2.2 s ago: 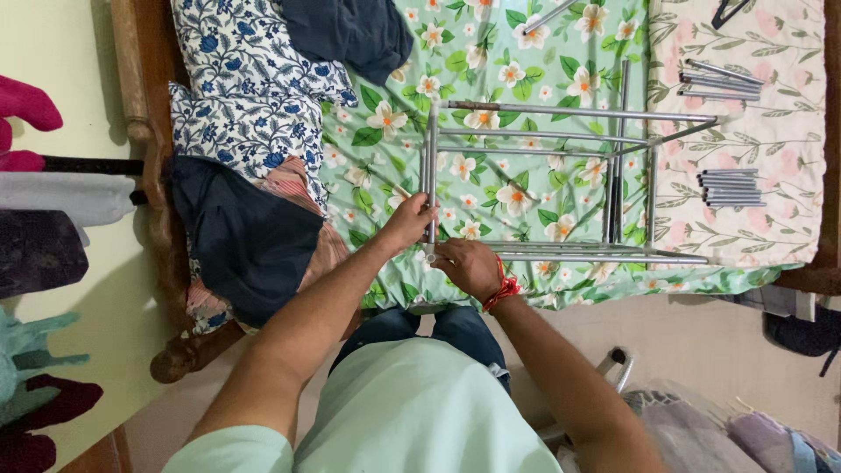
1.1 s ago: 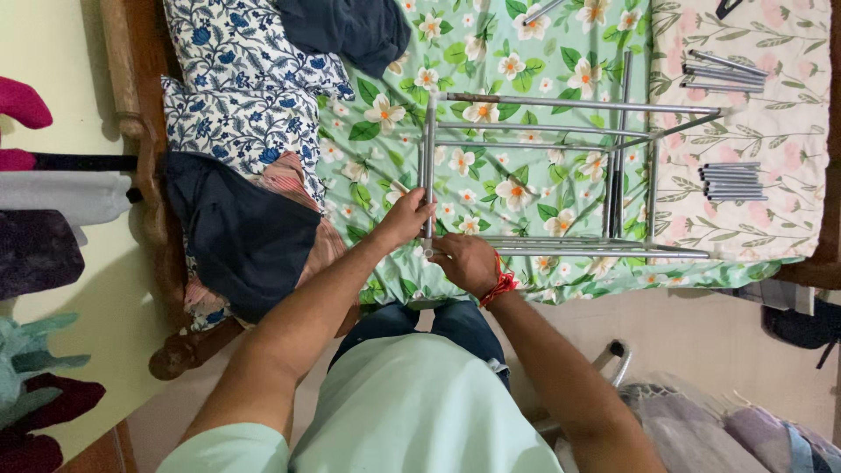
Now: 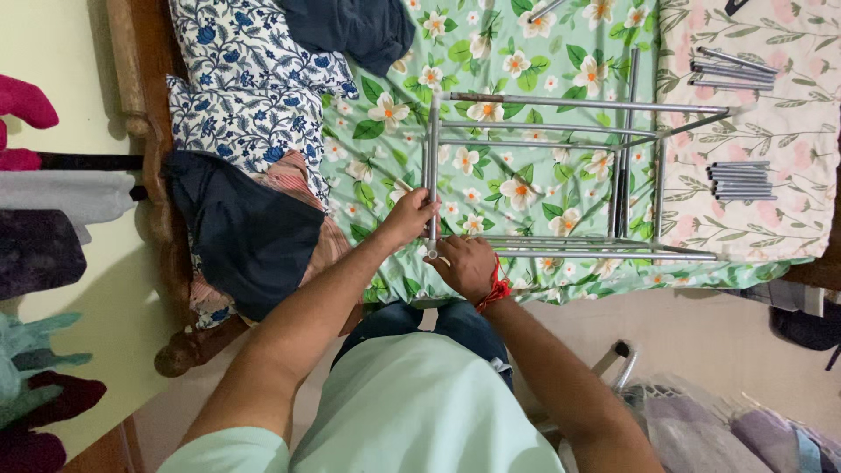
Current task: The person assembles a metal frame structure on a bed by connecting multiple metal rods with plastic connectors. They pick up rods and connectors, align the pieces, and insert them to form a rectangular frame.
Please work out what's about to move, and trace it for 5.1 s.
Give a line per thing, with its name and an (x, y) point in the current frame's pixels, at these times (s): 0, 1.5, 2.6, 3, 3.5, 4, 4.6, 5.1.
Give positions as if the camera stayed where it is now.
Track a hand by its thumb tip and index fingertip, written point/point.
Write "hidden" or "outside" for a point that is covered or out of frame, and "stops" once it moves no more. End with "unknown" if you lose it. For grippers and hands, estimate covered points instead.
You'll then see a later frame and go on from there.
metal rod rack frame: (552, 173) (550, 174) (546, 179) (552, 185) (555, 201) stops
left hand: (439, 204)/(439, 205) (428, 116)/(424, 85) (423, 109)/(429, 92) (413, 125)/(402, 84) (449, 213)/(445, 158) (586, 322)/(605, 297) (676, 349)/(690, 334) (699, 303)/(710, 283)
right hand: (427, 261)/(436, 251) (426, 259)/(435, 248) (421, 260)/(429, 248) (441, 280)/(456, 248) (518, 329)/(532, 305) (598, 340)/(605, 323) (676, 338)/(676, 326) (705, 275)/(700, 267)

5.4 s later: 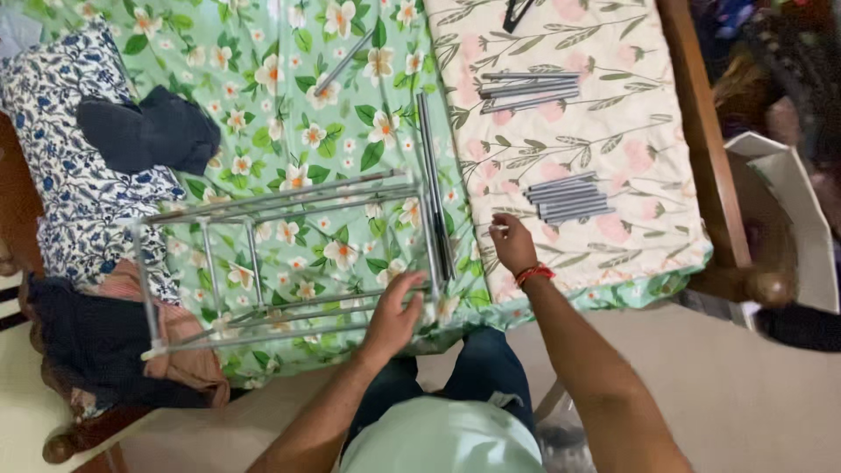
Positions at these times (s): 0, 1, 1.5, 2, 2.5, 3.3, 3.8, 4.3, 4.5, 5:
metal rod rack frame: (286, 260) (286, 260) (286, 260) (286, 260) (286, 260) (261, 268) (265, 263) stops
medium-length gray metal rod: (528, 102) (510, 137) (484, 147) (451, 236) (398, 258) (405, 245) stops
left hand: (420, 298)/(423, 275) (417, 298)/(421, 282) (415, 288)/(418, 273) (415, 266)/(413, 246) (382, 219)/(395, 223) (386, 191)/(400, 170) stops
right hand: (492, 229)/(496, 219) (486, 147)/(489, 143) (472, 152)/(468, 146) (449, 226)/(449, 218) (421, 288)/(413, 283) (417, 259)/(409, 268) (415, 260)/(405, 266) (416, 259)/(404, 266) (417, 258)/(404, 265) (417, 254)/(407, 259)

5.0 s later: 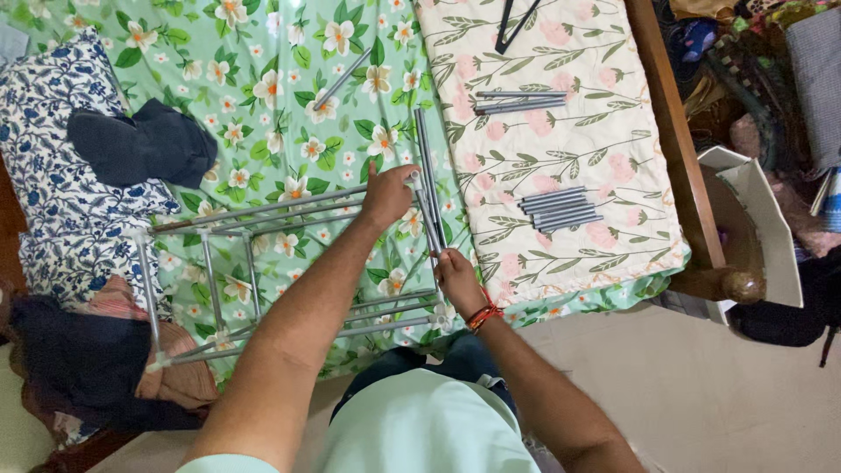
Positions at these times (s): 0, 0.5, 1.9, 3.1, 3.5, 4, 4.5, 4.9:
left hand: (403, 189)/(419, 170) (407, 185)/(420, 172) (408, 186)/(419, 171) (447, 323)/(439, 303) stops

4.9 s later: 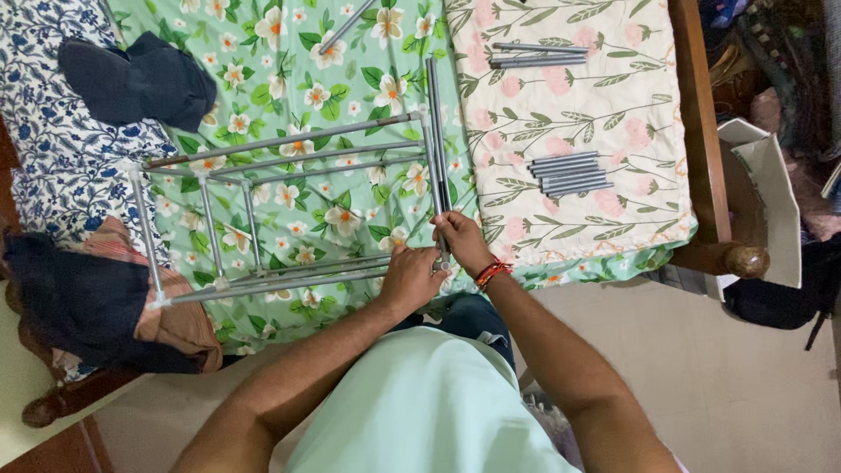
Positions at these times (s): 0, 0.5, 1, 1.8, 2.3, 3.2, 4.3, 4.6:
metal rod rack frame: (290, 209) (299, 213) (293, 214) hidden hidden (286, 236) stops
medium-length gray metal rod: (435, 188) (440, 196) (436, 193) hidden hidden (416, 208) stops
short gray metal rod: hidden hidden hidden hidden hidden (596, 194) (590, 185) (565, 182)
left hand: (448, 275)/(438, 262) (442, 276)/(438, 256) (417, 138)/(421, 107) (430, 108)/(429, 106) (452, 95)/(449, 86) (458, 198)/(465, 155) (420, 216)/(432, 198) (409, 232)/(419, 217)
right hand: (438, 218)/(431, 226) (453, 231)/(443, 228) (442, 278)/(451, 249) (490, 240)/(499, 222) (510, 222)/(521, 202) (520, 255)/(524, 244) (567, 182)/(572, 183) (540, 196)/(549, 187)

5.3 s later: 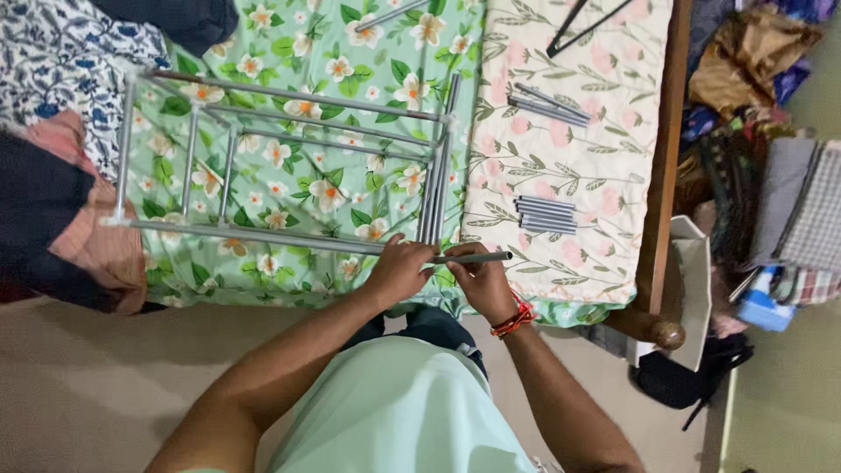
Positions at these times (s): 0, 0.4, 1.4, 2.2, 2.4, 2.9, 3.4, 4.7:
metal rod rack frame: (282, 171) (282, 170) (278, 170) (282, 192) (282, 192) (282, 192) (282, 192) (225, 199)
medium-length gray metal rod: (438, 187) (442, 190) (441, 190) (430, 205) (430, 205) (430, 205) (430, 205) (407, 228)
short gray metal rod: (473, 258) (439, 265) (437, 268) (419, 282) (419, 282) (419, 282) (419, 282) (396, 294)
short gray metal rod: (548, 229) (548, 229) (548, 229) (548, 229) (548, 229) (547, 233) (549, 208) (416, 130)
left hand: (431, 273)/(437, 253) (434, 267)/(430, 261) (430, 267)/(431, 263) (402, 252)/(412, 227) (393, 245)/(399, 228) (384, 242)/(386, 229) (408, 187)/(393, 158) (419, 146)/(423, 145)
right hand: (449, 264)/(453, 254) (432, 267)/(434, 256) (426, 271)/(434, 263) (518, 267)/(522, 261) (523, 252)/(528, 247) (535, 227)/(533, 224) (526, 219)/(532, 211) (407, 143)/(411, 136)

